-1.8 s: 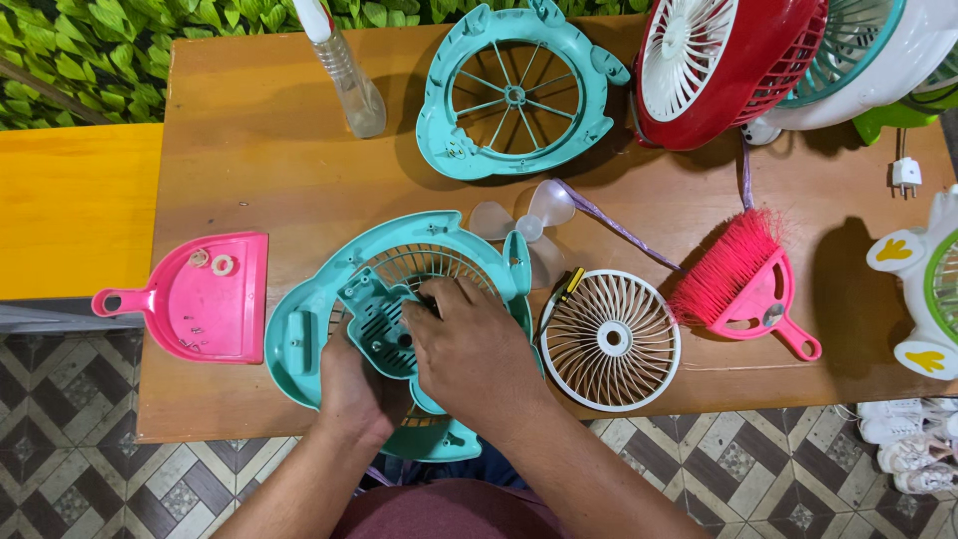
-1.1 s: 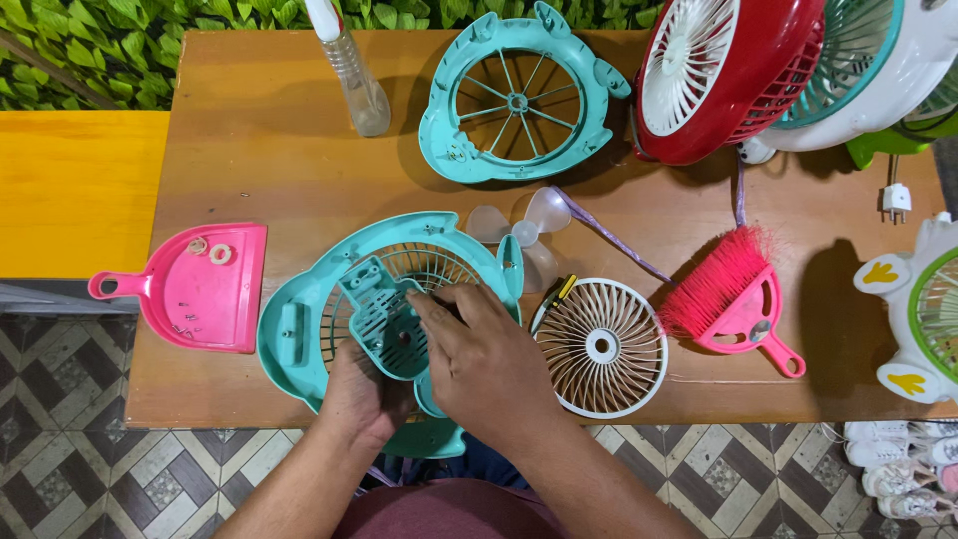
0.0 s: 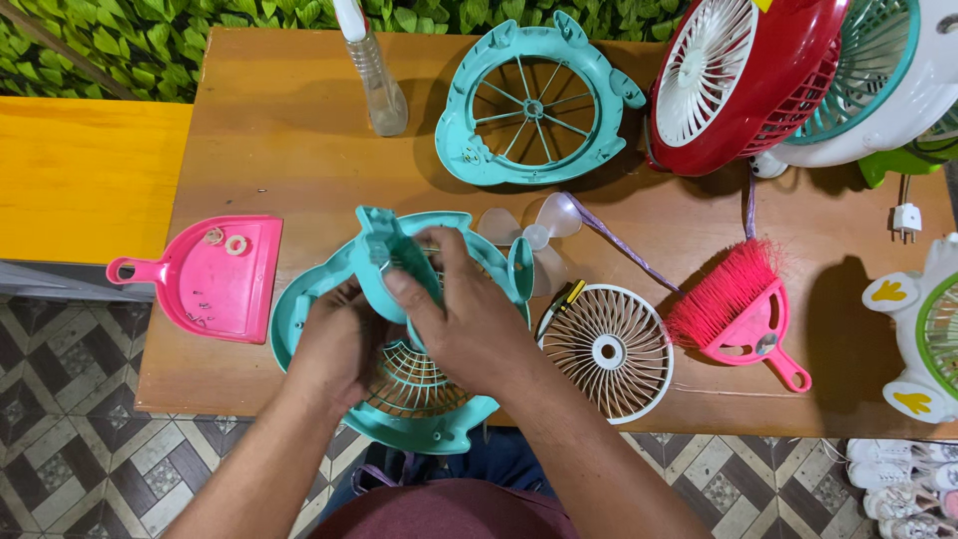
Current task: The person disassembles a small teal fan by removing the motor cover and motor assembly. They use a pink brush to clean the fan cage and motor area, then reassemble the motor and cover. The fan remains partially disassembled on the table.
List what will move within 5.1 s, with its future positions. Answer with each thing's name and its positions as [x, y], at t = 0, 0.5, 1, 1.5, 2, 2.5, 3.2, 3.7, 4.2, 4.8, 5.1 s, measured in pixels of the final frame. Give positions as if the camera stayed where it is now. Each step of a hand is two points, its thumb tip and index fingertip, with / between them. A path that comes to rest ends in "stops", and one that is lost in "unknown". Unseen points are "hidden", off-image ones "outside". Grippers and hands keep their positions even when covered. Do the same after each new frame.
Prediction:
teal motor cover: [397, 273] [391, 262] [401, 286] [402, 289] [418, 294] [429, 304] [476, 311] [491, 315] [439, 324] [422, 291] [468, 281]
left hand: [390, 287]/[403, 269] [356, 283]/[383, 277] [349, 291]/[380, 286] [399, 310]/[404, 315] [384, 332]/[400, 326] [398, 338]/[399, 348] [462, 350]/[456, 359] [451, 340]/[473, 347] [395, 314]/[418, 322] [284, 279]/[299, 309] [221, 268]/[208, 276]
right hand: [394, 281]/[420, 236] [373, 308]/[409, 212] [387, 337]/[413, 236] [420, 357]/[420, 264] [402, 357]/[431, 288] [410, 342]/[421, 340] [468, 350]/[477, 345] [477, 345]/[483, 339] [421, 330]/[431, 324] [392, 333]/[424, 278] [435, 326]/[468, 282]

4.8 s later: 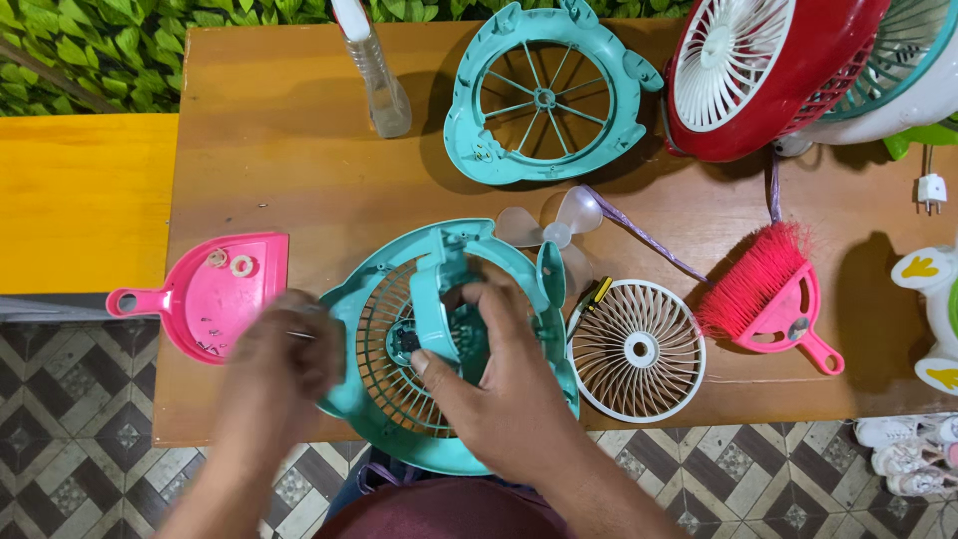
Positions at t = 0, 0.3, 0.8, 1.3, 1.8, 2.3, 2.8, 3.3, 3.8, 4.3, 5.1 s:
teal motor cover: [446, 311] [490, 292] [498, 293] [515, 293] [521, 288] [520, 286] [516, 290] [586, 253] [577, 251] [564, 296] [564, 296]
yellow and black screwdriver: [596, 293] [596, 293] [596, 293] [596, 293] [596, 293] [596, 293] [596, 293] [596, 293] [596, 293] [596, 293] [600, 275]
long metal screw: [304, 335] [293, 312] [279, 280] [268, 257] stops
left hand: [291, 301]/[310, 332] [219, 287]/[206, 296] [256, 281]/[228, 275] [234, 226]/[228, 222] [254, 208]/[252, 203] [230, 246]/[222, 250] [248, 286]/[238, 284] [249, 307]/[240, 305] [406, 346]/[401, 330] [402, 344]/[408, 315] [411, 350]/[409, 318]
right hand: [418, 359]/[446, 296] [458, 343]/[490, 294] [466, 349]/[495, 299] [481, 340]/[512, 297] [493, 333]/[524, 290] [492, 335]/[521, 292] [490, 341]/[517, 295] [555, 298]/[597, 255] [583, 300]/[587, 242] [632, 266]/[644, 265] [606, 271]/[611, 271]

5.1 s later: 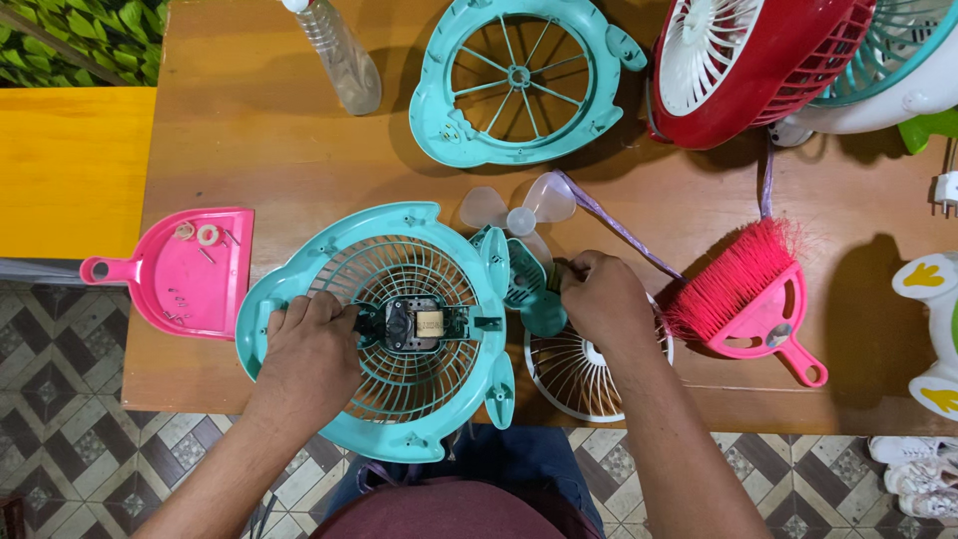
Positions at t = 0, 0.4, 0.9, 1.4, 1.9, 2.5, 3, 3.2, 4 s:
yellow and black screwdriver: [563, 271] [563, 271] [563, 271] [562, 271] [564, 263] [400, 327] [388, 311] stops
left hand: [351, 341]/[352, 307] [347, 338]/[353, 307] [337, 343]/[349, 312] [329, 352]/[343, 310] [326, 354]/[342, 313] [332, 367]/[343, 320] [327, 356]/[342, 325] [325, 360]/[342, 322] [332, 358]/[345, 318]
right hand: [560, 269]/[571, 268] [550, 290]/[574, 276] [549, 295]/[563, 275] [555, 284]/[562, 285] [547, 276]/[572, 273] [374, 334]/[388, 329] [370, 323]/[387, 320] [372, 319]/[393, 315] [377, 319]/[394, 316]

